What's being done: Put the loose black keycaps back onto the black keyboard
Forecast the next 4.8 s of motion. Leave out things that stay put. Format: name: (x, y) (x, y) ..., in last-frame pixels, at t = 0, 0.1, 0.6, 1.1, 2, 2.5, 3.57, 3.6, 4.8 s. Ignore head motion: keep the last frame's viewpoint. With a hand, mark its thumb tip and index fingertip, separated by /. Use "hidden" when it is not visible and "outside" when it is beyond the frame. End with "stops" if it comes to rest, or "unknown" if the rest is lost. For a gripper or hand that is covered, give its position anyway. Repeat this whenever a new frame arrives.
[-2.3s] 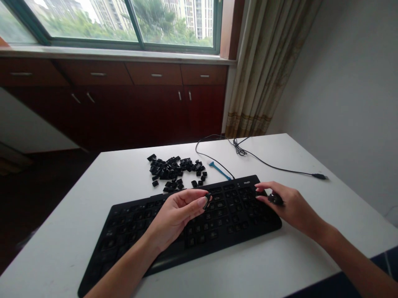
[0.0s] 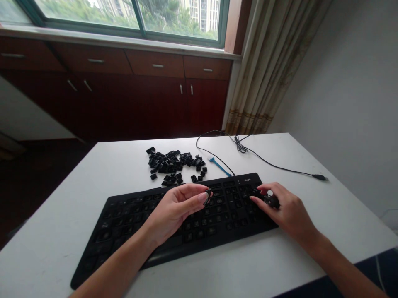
black screwdriver-like tool: (271, 200) (271, 200) (275, 210) (275, 209) (282, 205) (282, 207) (309, 197) (316, 196) (228, 185)
black keycap: (255, 192) (255, 193) (256, 197) (256, 200) (261, 196) (261, 198) hidden hidden hidden
black keycap: (210, 193) (209, 193) (209, 193) (210, 193) (209, 193) (210, 193) (210, 193) (210, 193) (202, 187)
black keycap: (207, 200) (208, 200) (207, 201) (208, 201) (207, 200) (208, 201) (208, 201) (208, 201) (199, 196)
left hand: (205, 197)/(206, 190) (205, 197)/(207, 190) (206, 197)/(207, 190) (206, 197)/(207, 190) (205, 197)/(207, 190) (206, 197)/(208, 191) (207, 198)/(208, 191) (206, 197)/(208, 190) (197, 190)/(203, 184)
right hand: (257, 199)/(260, 191) (258, 198)/(257, 192) (263, 206)/(257, 194) (261, 207)/(254, 197) (269, 204)/(261, 196) (269, 205)/(261, 197) (286, 189)/(292, 204) (288, 185)/(297, 204) (207, 191)/(206, 184)

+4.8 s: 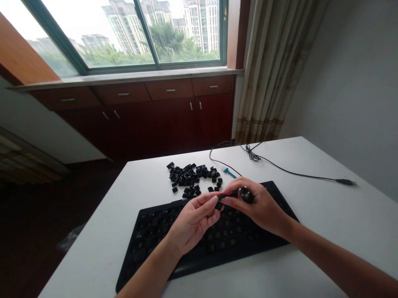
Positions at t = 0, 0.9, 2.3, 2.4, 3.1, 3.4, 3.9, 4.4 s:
black screwdriver-like tool: (245, 195) (263, 196) (270, 200) (270, 199) (270, 194) (269, 195) (263, 196) (266, 198)
black keycap: (221, 197) (247, 190) (252, 199) stops
black keycap: (219, 206) (216, 198) (229, 211) stops
left hand: (216, 200)/(221, 194) (211, 195)/(216, 188) (227, 217)/(227, 208) (227, 219)/(227, 209) stops
right hand: (226, 200)/(224, 194) (251, 195)/(243, 188) (257, 203)/(251, 198) stops

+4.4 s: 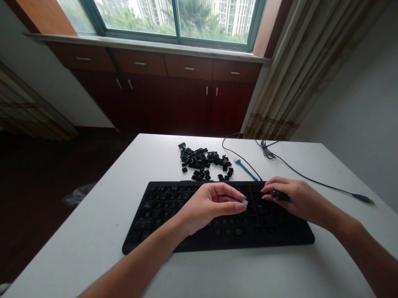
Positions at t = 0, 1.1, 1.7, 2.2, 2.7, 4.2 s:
black screwdriver-like tool: (280, 196) (274, 192) (301, 174) (295, 173) (281, 178) (301, 177)
left hand: (244, 209)/(244, 200) (244, 210)/(245, 200) (245, 209)/(244, 199) (243, 206)/(242, 198) (245, 206)/(242, 199) (255, 198)/(263, 201)
right hand: (268, 198)/(263, 194) (266, 197)/(261, 193) (276, 169)/(290, 188) (271, 166)/(284, 188) (262, 169)/(274, 192) (281, 165)/(291, 186)

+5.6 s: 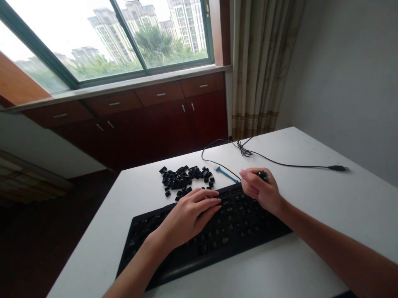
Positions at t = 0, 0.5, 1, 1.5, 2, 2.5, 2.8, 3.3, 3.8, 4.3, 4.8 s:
black screwdriver-like tool: (262, 175) (234, 183) (226, 180) (200, 183) (196, 183) (202, 183) (213, 172) (213, 174) stops
left hand: (216, 209)/(224, 204) (157, 217)/(164, 209) (161, 209)/(169, 196) (180, 188)/(186, 183) (182, 191)/(187, 185) (187, 188)/(191, 185) (187, 186)/(190, 185) (187, 186)/(193, 184) (188, 186)/(195, 182) (189, 186)/(194, 185) (188, 186)/(194, 186)
right hand: (239, 172)/(254, 190) (217, 177)/(235, 195) (212, 181)/(220, 186) (194, 185)/(192, 183) (192, 187)/(192, 185) (196, 186)/(195, 185) (195, 170)/(196, 174) (198, 164)/(194, 165) stops

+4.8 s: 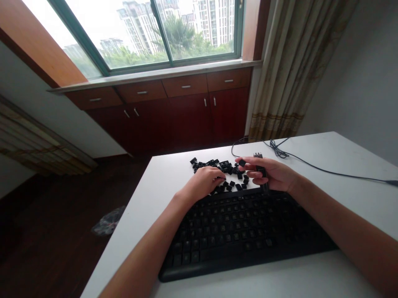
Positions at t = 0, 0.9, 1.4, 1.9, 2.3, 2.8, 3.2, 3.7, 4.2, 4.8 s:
black screwdriver-like tool: (261, 171) (283, 218) (287, 260) (284, 252) (282, 258) (267, 256) (269, 253) (272, 252) (293, 240) (265, 228)
black keycap: (242, 162) (257, 215) hidden hidden hidden hidden hidden hidden hidden hidden
black keycap: hidden hidden hidden hidden (221, 182) (200, 196) (199, 195) (201, 196) (200, 197) (198, 198)
left hand: (223, 179)/(228, 180) (223, 179)/(229, 179) (223, 178)/(229, 179) (223, 179)/(229, 177) (219, 185)/(222, 180) (198, 202)/(198, 194) (197, 201)/(198, 193) (197, 201)/(199, 193) (196, 201)/(198, 192) (193, 199)/(197, 190)
right hand: (246, 159)/(238, 160) (261, 219)/(262, 212) (274, 246)/(260, 236) (270, 245)/(257, 229) (277, 245)/(257, 239) (269, 244)/(248, 242) (268, 242)/(248, 241) (271, 241)/(246, 239) (263, 232)/(271, 247) (233, 220)/(257, 248)

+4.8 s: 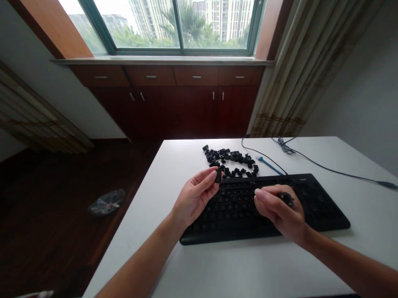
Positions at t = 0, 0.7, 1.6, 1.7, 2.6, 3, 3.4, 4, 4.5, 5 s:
black screwdriver-like tool: (285, 199) (245, 189) (294, 186) (312, 183) (353, 191) (348, 192) (350, 195) (346, 198) (342, 199) (337, 201)
black keycap: (218, 176) (223, 182) (274, 176) (292, 176) (330, 179) (324, 182) (327, 187) (323, 189) (318, 186) (312, 188)
black keycap: hidden hidden (229, 184) (232, 186) (222, 184) (222, 187) (221, 188) (222, 188) (222, 185) (207, 169)
left hand: (214, 176)/(217, 169) (218, 179)/(221, 174) (228, 185)/(227, 181) (230, 188)/(229, 184) (223, 186)/(220, 178) (223, 191)/(219, 181) (222, 191)/(216, 182) (226, 190)/(217, 183) (223, 185)/(221, 180) (205, 169)/(206, 164)
right hand: (256, 192)/(275, 216) (224, 192)/(226, 174) (278, 185)/(274, 174) (295, 182)/(294, 172) (327, 183)/(329, 178) (322, 186)/(324, 182) (321, 193)/(327, 185) (318, 195)/(324, 186) (319, 193)/(320, 183) (315, 195)/(314, 185)

